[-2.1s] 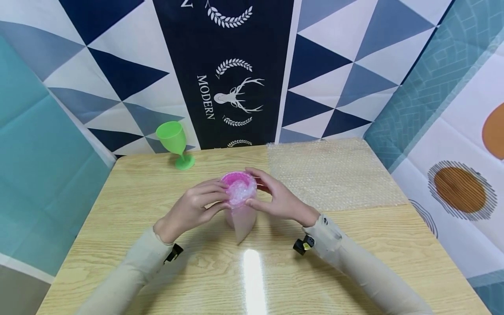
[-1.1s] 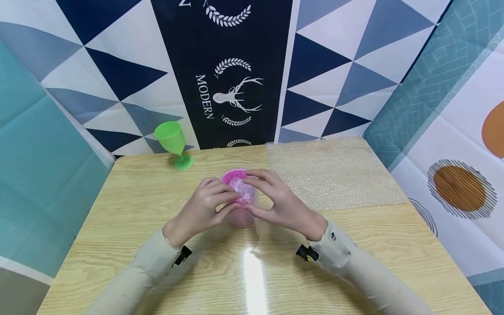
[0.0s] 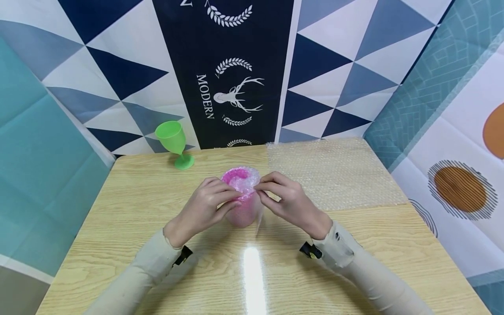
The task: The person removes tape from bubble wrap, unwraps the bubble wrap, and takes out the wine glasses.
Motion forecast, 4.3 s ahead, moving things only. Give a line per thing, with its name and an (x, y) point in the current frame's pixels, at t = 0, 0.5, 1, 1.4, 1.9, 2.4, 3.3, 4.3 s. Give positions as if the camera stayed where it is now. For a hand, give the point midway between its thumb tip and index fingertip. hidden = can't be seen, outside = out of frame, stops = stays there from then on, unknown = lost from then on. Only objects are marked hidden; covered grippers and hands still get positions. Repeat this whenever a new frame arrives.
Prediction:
left hand: (249, 201) (248, 201) (246, 202) (243, 202) (242, 202) (244, 202) (246, 199) (238, 196)
right hand: (265, 191) (270, 189) (274, 187) (280, 183) (277, 183) (260, 188) (257, 187) (269, 183)

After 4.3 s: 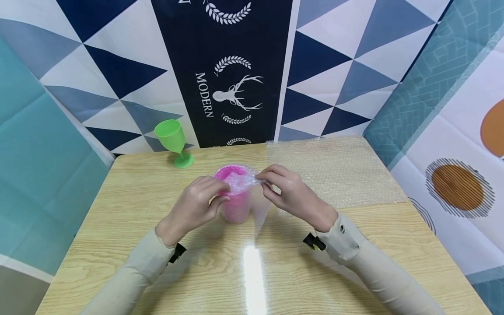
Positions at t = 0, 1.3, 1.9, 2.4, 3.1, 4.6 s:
left hand: (238, 194) (230, 197) (231, 197) (229, 193) (228, 184) (232, 188)
right hand: (268, 181) (277, 181) (266, 180) (256, 177) (256, 176) (265, 180)

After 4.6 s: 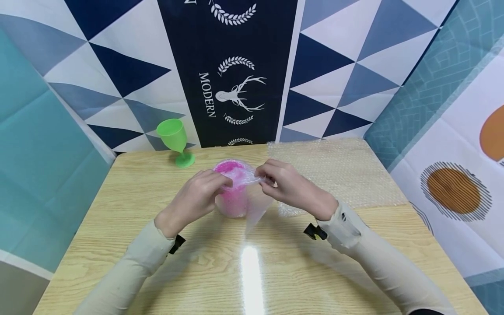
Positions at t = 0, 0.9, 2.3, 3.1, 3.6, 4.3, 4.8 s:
pink plastic goblet: (232, 188) (228, 191) (228, 189) (226, 190) (220, 193) stops
clear bubble wrap sheet: (243, 187) (249, 182) (247, 180) (250, 179) (250, 177) (254, 172) (254, 169)
left hand: (234, 188) (225, 191) (236, 193) (226, 190) (214, 191) (202, 181) (205, 178)
right hand: (267, 180) (284, 173) (268, 181) (278, 178) (293, 169) (301, 163) (298, 163)

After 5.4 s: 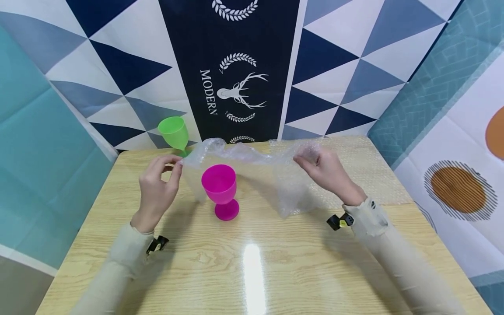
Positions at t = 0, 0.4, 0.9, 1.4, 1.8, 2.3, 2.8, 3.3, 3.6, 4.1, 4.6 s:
clear bubble wrap sheet: (252, 164) (249, 159) (249, 159) (247, 152) (255, 153) (266, 159) (273, 165) (281, 175) (283, 176) (278, 176) (277, 176)
left hand: (188, 161) (177, 152) (175, 151) (177, 153) (200, 174) (209, 181) (214, 180) (216, 185) (219, 193) (224, 201) (231, 204)
right hand: (305, 157) (311, 146) (313, 141) (309, 161) (314, 166) (324, 178) (330, 185) (335, 189) (339, 183) (334, 170) (317, 191)

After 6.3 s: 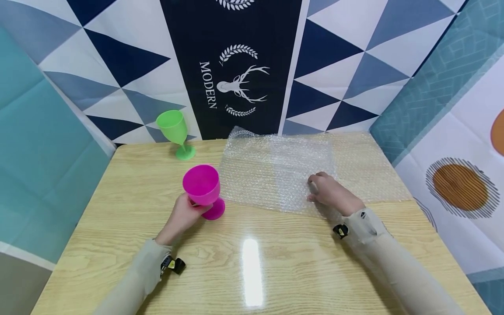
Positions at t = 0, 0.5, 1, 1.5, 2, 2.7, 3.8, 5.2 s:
pink plastic goblet: (204, 192) (180, 187) (167, 184) (158, 181) (152, 176) (153, 171) (152, 168) (146, 164)
left hand: (217, 199) (198, 195) (185, 192) (177, 189) (171, 186) (171, 179) (169, 177) (163, 174)

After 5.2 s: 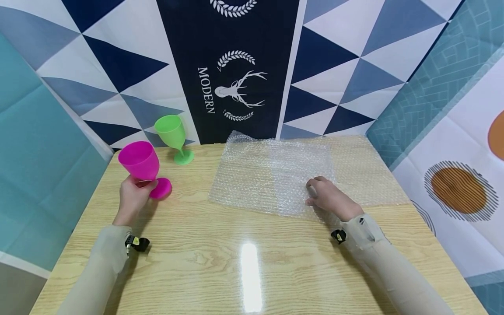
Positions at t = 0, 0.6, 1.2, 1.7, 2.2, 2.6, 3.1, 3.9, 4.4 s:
pink plastic goblet: (144, 169) (140, 165) (137, 164) (137, 164) (137, 164) (137, 164) (137, 161) (141, 155) (146, 150)
left hand: (161, 178) (156, 175) (155, 173) (153, 173) (152, 173) (153, 172) (153, 171) (157, 164) (161, 159)

